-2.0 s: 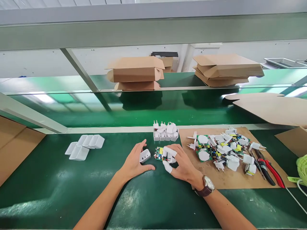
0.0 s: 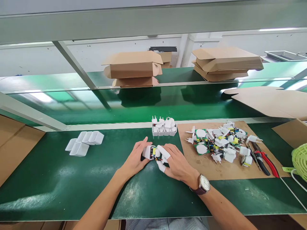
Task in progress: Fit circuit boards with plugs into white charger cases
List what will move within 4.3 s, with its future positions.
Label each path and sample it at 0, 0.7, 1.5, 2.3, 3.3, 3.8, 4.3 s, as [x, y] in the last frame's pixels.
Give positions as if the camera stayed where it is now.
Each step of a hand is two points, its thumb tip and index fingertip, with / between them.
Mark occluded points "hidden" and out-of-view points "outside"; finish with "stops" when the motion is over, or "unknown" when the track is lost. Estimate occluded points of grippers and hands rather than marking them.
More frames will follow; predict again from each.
circuit board with plug: [156, 153] [156, 153] [157, 153] [144, 148] [151, 146] [150, 150] [150, 152]
left hand: [150, 156]/[150, 139] [150, 156]/[148, 138] [151, 157]/[149, 138] [148, 149]/[146, 135] [153, 164]/[139, 136] [155, 165]/[147, 142] [149, 154]/[145, 150]
right hand: [162, 158]/[155, 147] [161, 158]/[155, 147] [159, 159]/[155, 148] [155, 155]/[148, 151] [159, 156]/[152, 153] [159, 157]/[152, 155] [156, 157]/[151, 149]

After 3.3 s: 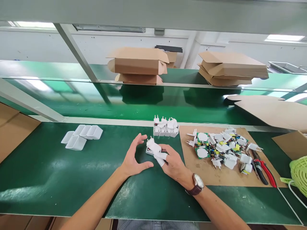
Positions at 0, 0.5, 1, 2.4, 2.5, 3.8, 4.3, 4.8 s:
row of white chargers: [166, 127] [166, 127] [166, 127] [166, 127] [166, 127] [153, 106] [124, 106] [124, 106]
white charger case: [152, 150] [150, 160] [151, 154] [141, 145] [142, 137] [138, 107] [110, 106] [110, 106]
circuit board with plug: [152, 146] [149, 156] [150, 153] [141, 141] [142, 133] [138, 99] [110, 99] [110, 99]
white charger case: [95, 132] [95, 132] [95, 132] [95, 132] [95, 132] [95, 132] [98, 131] [149, 140]
circuit board with plug: [202, 138] [202, 138] [202, 138] [202, 138] [202, 138] [202, 138] [202, 138] [215, 128]
left hand: [152, 164]/[140, 135] [155, 165]/[149, 141] [148, 154]/[145, 149] [143, 141]/[136, 127] [144, 137]/[137, 123] [142, 116]/[139, 108] [98, 134]/[96, 137] [148, 146]/[145, 148]
right hand: [159, 156]/[153, 153] [158, 158]/[152, 155] [155, 158]/[151, 149] [156, 158]/[150, 151] [154, 160]/[149, 153] [165, 115]/[163, 107] [198, 137]/[194, 135] [210, 130]/[208, 127]

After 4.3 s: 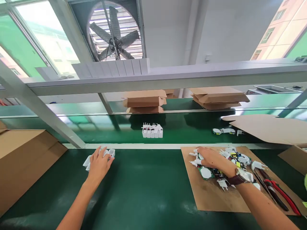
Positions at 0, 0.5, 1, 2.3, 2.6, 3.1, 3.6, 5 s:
white charger case: [110, 155] [154, 162] [150, 166] [148, 171] [154, 175] stops
circuit board with plug: [201, 157] [207, 145] [163, 167] [166, 160] [165, 161] [162, 167] [161, 169] [161, 170]
left hand: [112, 157]/[109, 159] [154, 167]/[151, 169] [152, 171]/[150, 167] [155, 177]/[150, 157] [156, 181]/[157, 167] [152, 174]/[155, 159] [152, 174]/[157, 160] [154, 176]/[158, 163]
right hand: [199, 157]/[195, 155] [206, 149]/[204, 146] [166, 172]/[162, 158] [167, 167]/[166, 153] [167, 170]/[166, 155] [165, 175]/[159, 163] [165, 176]/[158, 168] [164, 177]/[158, 169]

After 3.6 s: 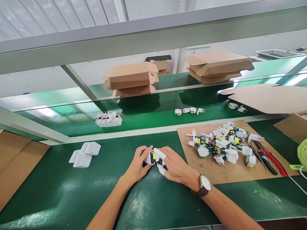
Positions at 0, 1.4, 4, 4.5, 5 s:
pair of circuit boards with plugs: [189, 111] [189, 111] [163, 122] hidden hidden
circuit board with plug: [236, 107] [236, 107] [236, 107] [236, 107] [181, 119]
right hand: [162, 162]/[153, 156] [161, 163]/[153, 157] [167, 127]/[166, 122] [208, 125]/[204, 119] [184, 120]/[185, 116]

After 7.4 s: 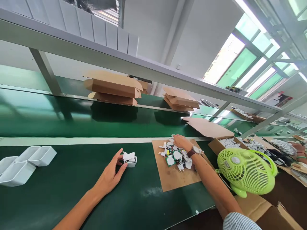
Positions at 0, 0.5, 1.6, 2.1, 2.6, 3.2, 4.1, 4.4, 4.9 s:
white charger case: [131, 162] [129, 161] [130, 162] [131, 164] [130, 163] [146, 147] stops
circuit board with plug: [129, 157] [129, 157] [131, 153] [129, 158] [130, 156] [147, 140] stops
white charger case: [17, 174] [17, 174] [17, 174] [17, 174] [17, 174] [17, 174] [95, 165] [117, 162] [118, 162]
circuit board with plug: hidden hidden [188, 128] [188, 128] [188, 128] [188, 128] [188, 128] [188, 128] [168, 129]
left hand: [124, 162]/[121, 149] [124, 166]/[122, 151] [129, 169]/[124, 151] [133, 170]/[126, 153] [127, 167]/[124, 150] [145, 154]/[144, 138] [98, 165]/[92, 172] [123, 164]/[121, 153] [121, 168]/[117, 150]

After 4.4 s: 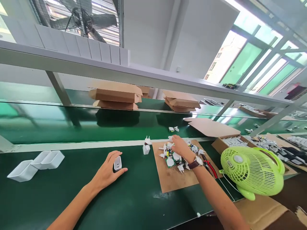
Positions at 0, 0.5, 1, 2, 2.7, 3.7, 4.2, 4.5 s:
white charger case: [118, 164] [118, 164] [118, 165] [118, 164] [126, 166] stops
circuit board with plug: [173, 129] [167, 130] [161, 126] [134, 173] [138, 159] [135, 162] stops
left hand: [123, 166]/[121, 155] [121, 170]/[118, 152] [123, 173]/[119, 153] [120, 172]/[118, 152] [125, 172]/[124, 153] [124, 172]/[129, 157] [125, 172]/[129, 156] [126, 172]/[129, 155]
right hand: [172, 145]/[168, 143] [163, 131]/[164, 128] [162, 128]/[161, 127] [141, 176]/[135, 171] [141, 168]/[138, 159] [140, 171]/[132, 162] stops

